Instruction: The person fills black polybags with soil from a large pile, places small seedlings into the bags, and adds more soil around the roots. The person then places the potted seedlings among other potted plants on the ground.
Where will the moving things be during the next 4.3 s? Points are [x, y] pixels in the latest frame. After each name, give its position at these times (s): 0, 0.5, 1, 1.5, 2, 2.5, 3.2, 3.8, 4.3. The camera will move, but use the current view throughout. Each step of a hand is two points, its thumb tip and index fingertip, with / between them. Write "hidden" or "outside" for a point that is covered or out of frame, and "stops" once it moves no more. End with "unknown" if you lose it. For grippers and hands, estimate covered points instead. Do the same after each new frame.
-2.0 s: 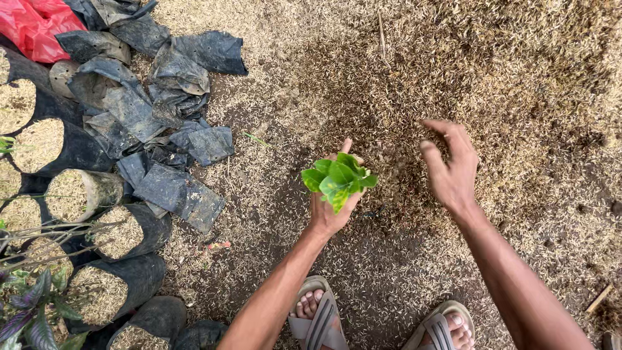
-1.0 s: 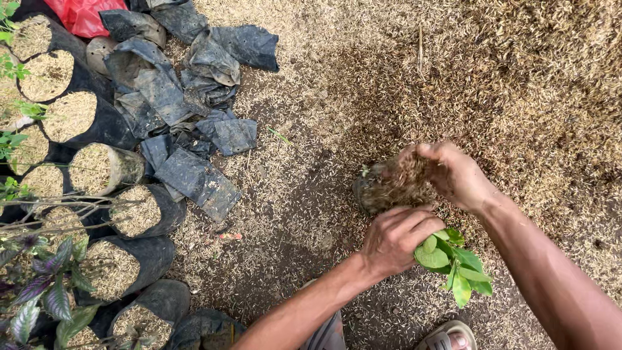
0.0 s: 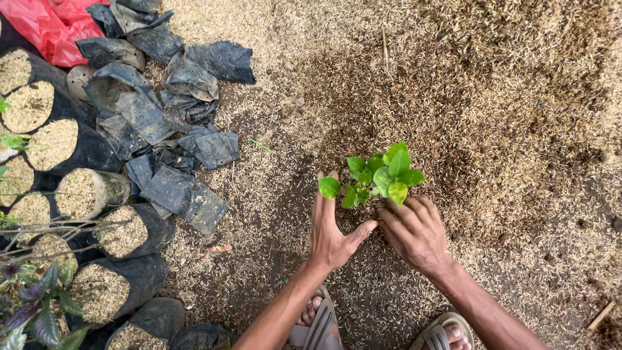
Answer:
left hand: [372, 224]/[329, 174] [345, 187]/[352, 166] [347, 189]/[355, 191] [339, 184]/[335, 187] [340, 188]/[330, 194] [341, 190]/[335, 182] [317, 193]/[318, 170] [340, 187]/[351, 166] [353, 202]/[352, 177]
right hand: [384, 224]/[385, 208] [393, 184]/[390, 190] [383, 193]/[377, 180] [403, 190]/[396, 177] [395, 188]/[397, 173] [405, 181]/[402, 144] [416, 184]/[399, 162] [369, 193]/[359, 153] [390, 196]/[387, 182]

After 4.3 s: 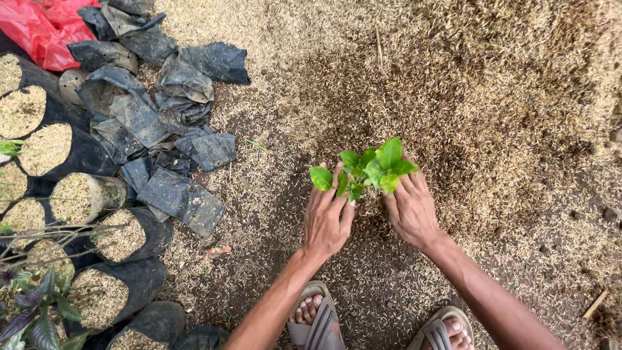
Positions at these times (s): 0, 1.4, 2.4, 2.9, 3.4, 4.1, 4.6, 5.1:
leafy seedling in black polybag: [363, 178] [363, 178] [434, 227] outside outside outside outside outside
left hand: [351, 199]/[349, 175] [335, 175]/[328, 150] [378, 193]/[382, 183] [575, 286]/[581, 276] [586, 265]/[566, 262] [617, 348]/[594, 334] outside/[602, 321] outside
right hand: [386, 193]/[383, 179] [420, 167]/[417, 144] [441, 235]/[431, 233] outside/[547, 348] [530, 332]/[536, 326] outside outside outside

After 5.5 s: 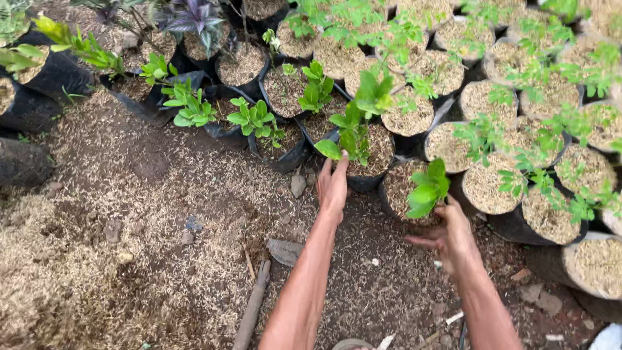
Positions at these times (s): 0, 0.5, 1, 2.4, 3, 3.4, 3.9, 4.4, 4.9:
thin-stemmed seedling with root ball: [259, 122] [259, 122] [259, 122] [259, 122] [259, 122] [259, 122] [174, 143] hidden outside
dusty black polybag: [279, 147] [279, 147] [279, 147] [279, 147] [279, 147] [279, 147] [233, 195] outside outside
left hand: [347, 155]/[330, 152] [359, 160]/[341, 145] [299, 209]/[296, 206] outside outside outside outside outside outside
right hand: [437, 207]/[442, 192] [431, 201]/[429, 196] [311, 285]/[304, 262] [244, 219]/[244, 195] [275, 223]/[272, 213] [275, 168]/[281, 129] [240, 196]/[244, 178] outside outside

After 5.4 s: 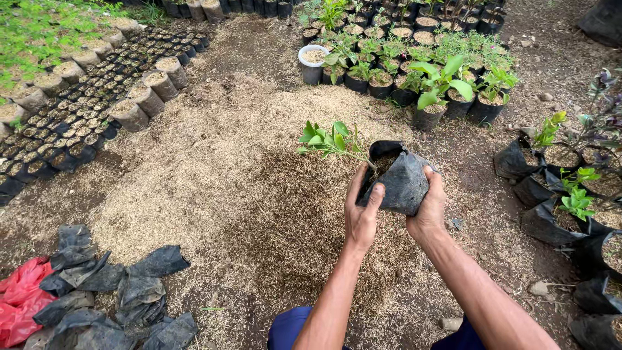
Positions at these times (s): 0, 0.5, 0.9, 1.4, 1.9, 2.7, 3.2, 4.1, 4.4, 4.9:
thin-stemmed seedling with root ball: [355, 151] [295, 174] [290, 185] [235, 211] [256, 197] [264, 188] [288, 182] [269, 171] [243, 185] [225, 174]
dusty black polybag: [398, 181] [364, 181] [323, 172] [268, 176] [284, 151] hidden hidden hidden hidden hidden
left hand: [378, 188]/[365, 164] [338, 181]/[355, 174] [307, 176]/[322, 161] [244, 186]/[260, 166] [240, 196]/[254, 178] [242, 195]/[262, 184] [267, 185]/[289, 177] [262, 192]/[238, 166] [253, 198]/[220, 186] [215, 192]/[208, 179]
right hand: [431, 169]/[416, 166] [388, 196]/[399, 158] [338, 164]/[341, 160] [283, 152]/[284, 151] [316, 114]/[320, 114] [464, 276]/[483, 274] [394, 212]/[397, 184] [295, 151]/[278, 165] [260, 161]/[269, 164] [250, 179]/[242, 161]

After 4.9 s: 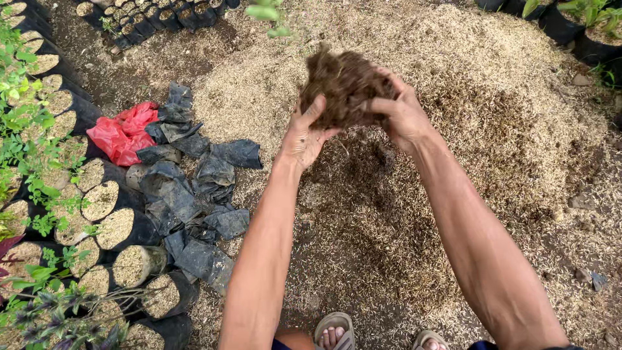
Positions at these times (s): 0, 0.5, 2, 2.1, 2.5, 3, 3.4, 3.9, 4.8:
thin-stemmed seedling with root ball: [345, 89] [367, 98] [499, 244] stops
flat folded black polybag: [229, 222] [229, 222] [229, 222] [229, 222] [229, 222] [240, 282] [245, 275] [232, 288] [232, 293]
left hand: [323, 108]/[317, 87] [362, 124]/[342, 87] [310, 239]/[310, 234] [296, 248]/[296, 241] [259, 285]/[259, 278] [245, 285]/[253, 281] [248, 282]/[246, 279] [227, 287]/[225, 286] [227, 295]/[224, 295]
right hand: [367, 107]/[366, 80] [374, 94]/[388, 69] unknown

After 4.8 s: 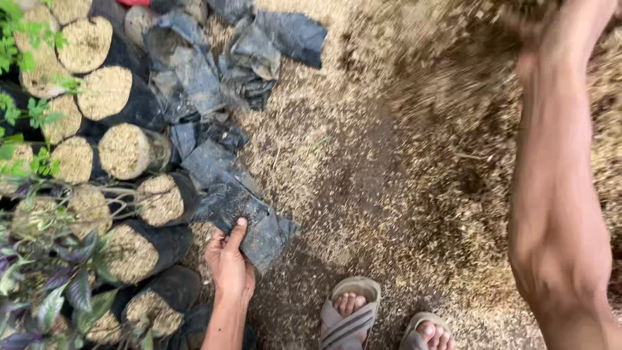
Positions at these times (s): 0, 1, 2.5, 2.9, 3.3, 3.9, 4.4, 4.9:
flat folded black polybag: [249, 222] [306, 194] [327, 201] [312, 194] [317, 190] [363, 188] [473, 198] [481, 203]
left hand: [242, 222]/[238, 220] [305, 199]/[299, 190] [321, 203]/[318, 197] [307, 197]/[304, 188] [313, 190]/[310, 186] [352, 191]/[356, 188] [452, 198]/[460, 186] [484, 220]/[463, 166]
right hand: outside [502, 223]/[486, 207] [480, 181]/[468, 179] [577, 86]/[553, 87] [374, 228]/[371, 203] outside [528, 204]/[509, 179] [503, 213]/[497, 214]

